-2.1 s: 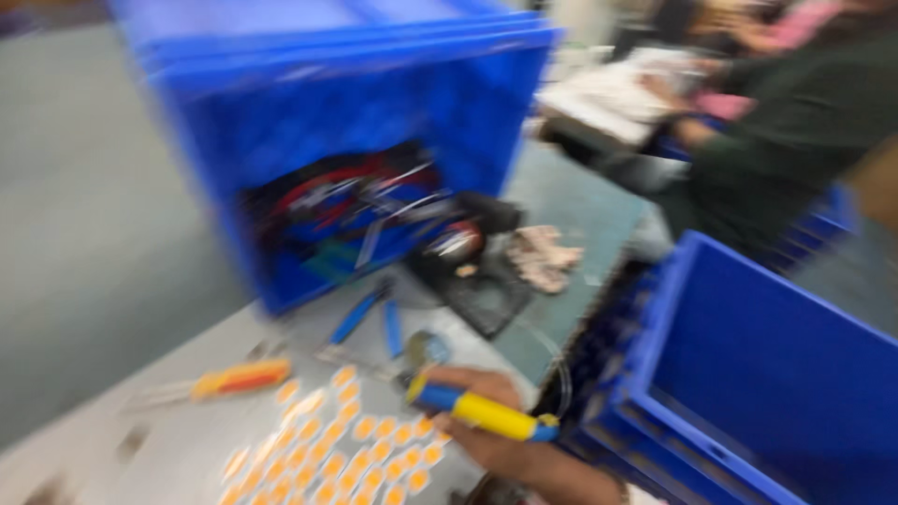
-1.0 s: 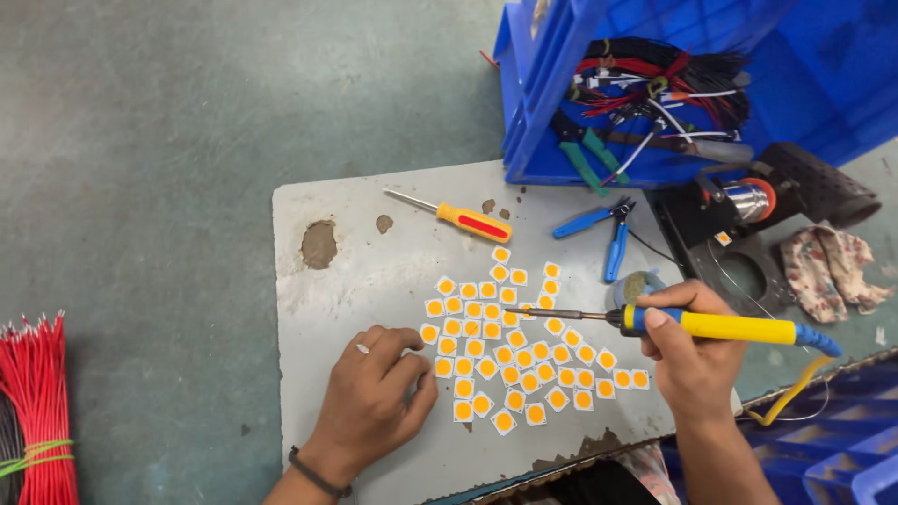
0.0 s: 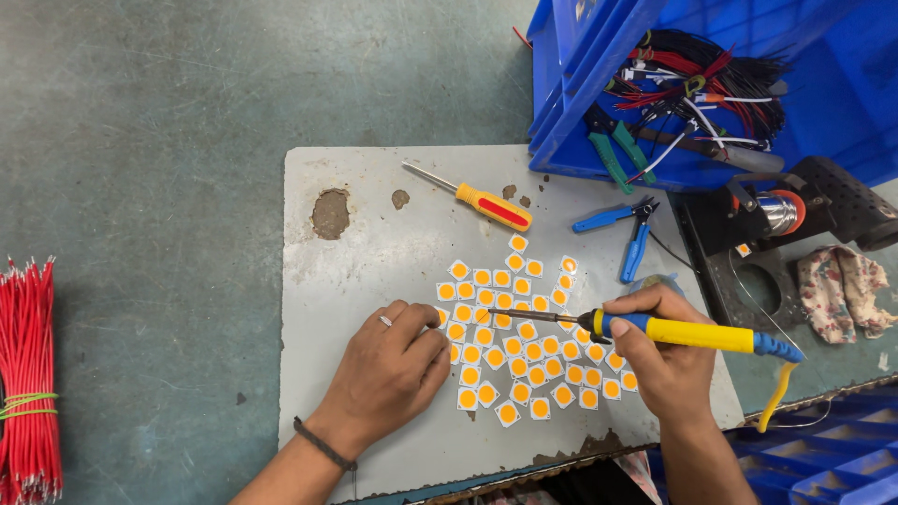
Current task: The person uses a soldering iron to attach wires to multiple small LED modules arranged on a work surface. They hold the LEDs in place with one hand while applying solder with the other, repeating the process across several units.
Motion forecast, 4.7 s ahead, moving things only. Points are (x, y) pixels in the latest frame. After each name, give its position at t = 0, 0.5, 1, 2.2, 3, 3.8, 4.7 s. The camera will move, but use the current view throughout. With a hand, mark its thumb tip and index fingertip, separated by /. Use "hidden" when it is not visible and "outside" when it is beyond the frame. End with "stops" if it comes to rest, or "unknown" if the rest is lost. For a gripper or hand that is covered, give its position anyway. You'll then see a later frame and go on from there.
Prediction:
yellow and blue soldering iron: (648, 328) (667, 345) (660, 343) (661, 351) (681, 357) (679, 356) (715, 360)
left hand: (443, 353)/(435, 350) (452, 366)/(443, 359) (451, 363)/(444, 357) (453, 366)/(448, 358) (466, 376)/(457, 372) (467, 375)/(463, 367) (500, 390)/(492, 383)
right hand: (617, 323)/(615, 310) (641, 338)/(635, 323) (632, 337)/(626, 324) (633, 345)/(628, 330) (656, 353)/(651, 334) (652, 351)/(646, 334) (687, 352)/(683, 335)

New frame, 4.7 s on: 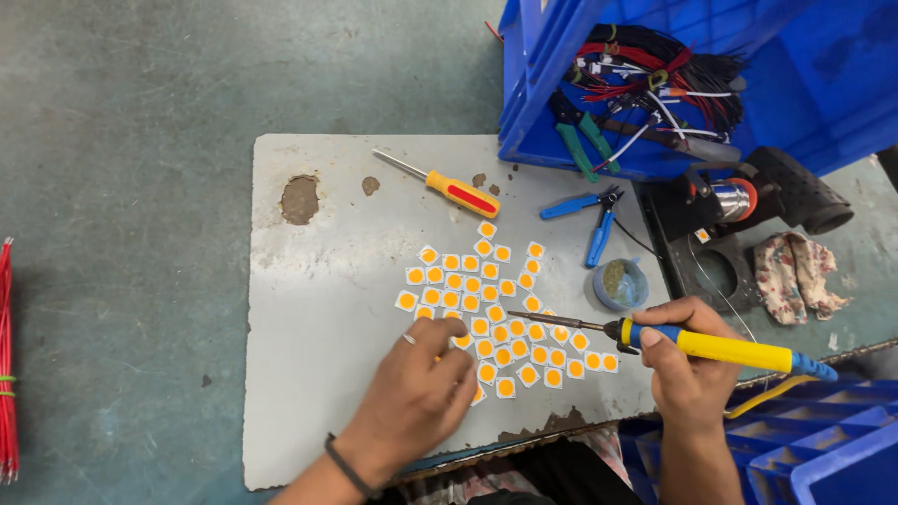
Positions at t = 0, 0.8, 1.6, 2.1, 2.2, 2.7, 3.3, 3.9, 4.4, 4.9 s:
yellow and blue soldering iron: (673, 339) (655, 345) (664, 345) (670, 345) (672, 347) (649, 356) (657, 357) (661, 370) (654, 360) (679, 374)
left hand: (468, 371)/(460, 364) (473, 372)/(467, 367) (469, 373)/(462, 365) (465, 383)/(458, 377) (470, 384)/(461, 377) (471, 386)/(461, 380) (471, 382)/(463, 375) (487, 394)/(476, 393) stops
right hand: (649, 333)/(645, 317) (630, 341)/(625, 326) (638, 338)/(633, 324) (646, 338)/(643, 324) (648, 341)/(644, 325) (624, 351)/(619, 340) (633, 351)/(629, 337) (637, 363)/(633, 350) (629, 355)/(624, 341) (655, 366)/(651, 353)

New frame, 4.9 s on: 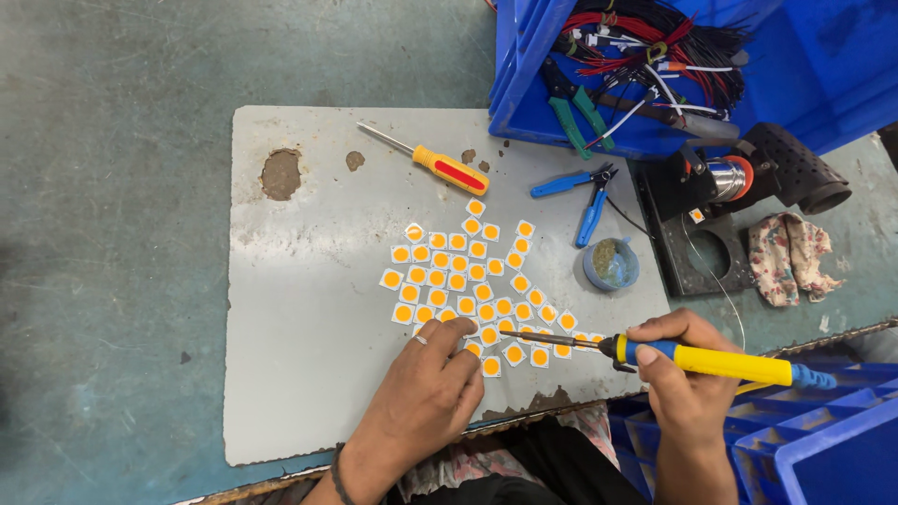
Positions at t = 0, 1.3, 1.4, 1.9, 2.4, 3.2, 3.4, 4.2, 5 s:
yellow and blue soldering iron: (668, 355) (674, 351) (668, 349) (649, 345) (656, 344) (637, 340) (636, 341) (624, 318) (644, 316)
left hand: (476, 374)/(467, 374) (448, 354)/(442, 349) (441, 351)/(436, 345) (461, 353)/(455, 345) (448, 349)/(443, 344) (465, 350)/(457, 347) (466, 345)/(459, 342) (455, 334)/(451, 327) (447, 325)/(443, 316)
right hand: (645, 348)/(641, 334) (650, 344)/(646, 329) (644, 342)/(640, 328) (624, 338)/(620, 325) (632, 337)/(628, 322) (611, 335)/(606, 324) (614, 337)/(609, 325) (602, 316)/(596, 302) (619, 313)/(614, 297)

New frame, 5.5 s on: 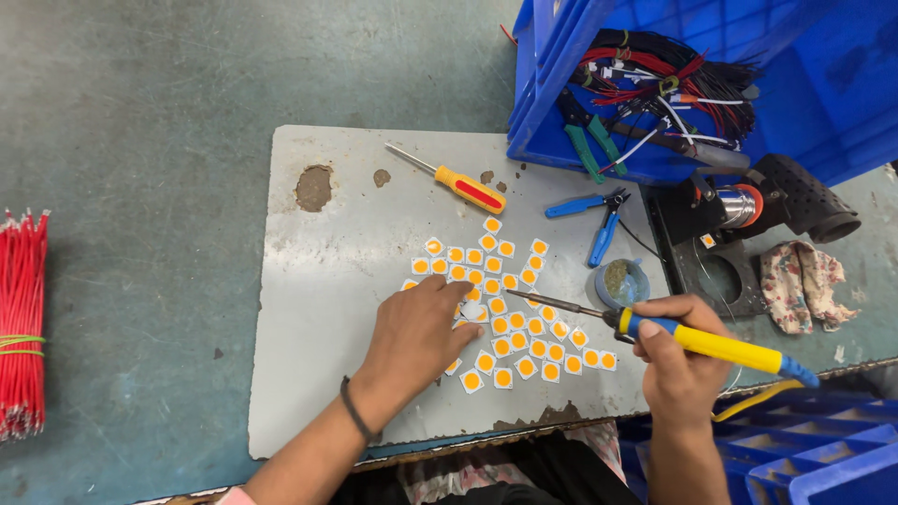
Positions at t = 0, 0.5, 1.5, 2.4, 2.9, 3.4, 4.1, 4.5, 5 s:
yellow and blue soldering iron: (665, 332) (668, 336) (625, 344) (622, 347) (628, 348) (609, 345) (601, 341) (610, 340) (650, 370)
white square LED module with orange center: (471, 310) (410, 302) (373, 318) stops
left hand: (475, 326)/(467, 294) (423, 297)/(414, 297) (452, 353)/(445, 348) (456, 351)/(449, 345) (456, 343)/(449, 339) (443, 343)/(436, 340) (445, 339)/(438, 337) (417, 362)/(409, 357) (464, 398)/(460, 388)
right hand: (648, 325)/(645, 311) (651, 329)/(648, 314) (605, 341)/(599, 326) (601, 343)/(596, 329) (605, 342)/(601, 329) (585, 343)/(580, 329) (574, 338)/(570, 324) (582, 336)/(579, 323) (624, 364)/(621, 347)

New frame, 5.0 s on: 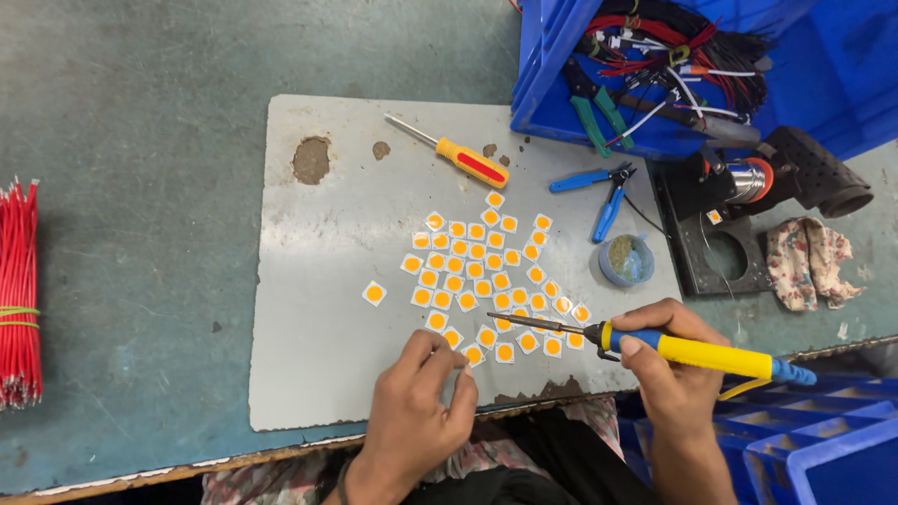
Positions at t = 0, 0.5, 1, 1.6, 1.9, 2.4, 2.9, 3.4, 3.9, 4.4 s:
yellow and blue soldering iron: (652, 345) (644, 350) (640, 348) (658, 373) (652, 371) (653, 372) (650, 381) (647, 380) (653, 376) (631, 371)
left hand: (465, 373)/(462, 363) (470, 360)/(463, 352) (470, 357)/(464, 353) (475, 376)/(470, 371) (476, 377)/(472, 369) (479, 372)/(474, 366) (468, 389)/(462, 386) (471, 383)/(463, 379) (443, 381)/(440, 375) (457, 391)/(450, 383)
right hand: (626, 339)/(623, 323) (618, 345)/(613, 331) (613, 346)/(609, 332) (629, 370)/(626, 355) (623, 368)/(621, 353) (628, 370)/(623, 353) (622, 381)/(618, 365) (617, 378)/(613, 363) (626, 375)/(623, 357) (604, 373)/(600, 357)

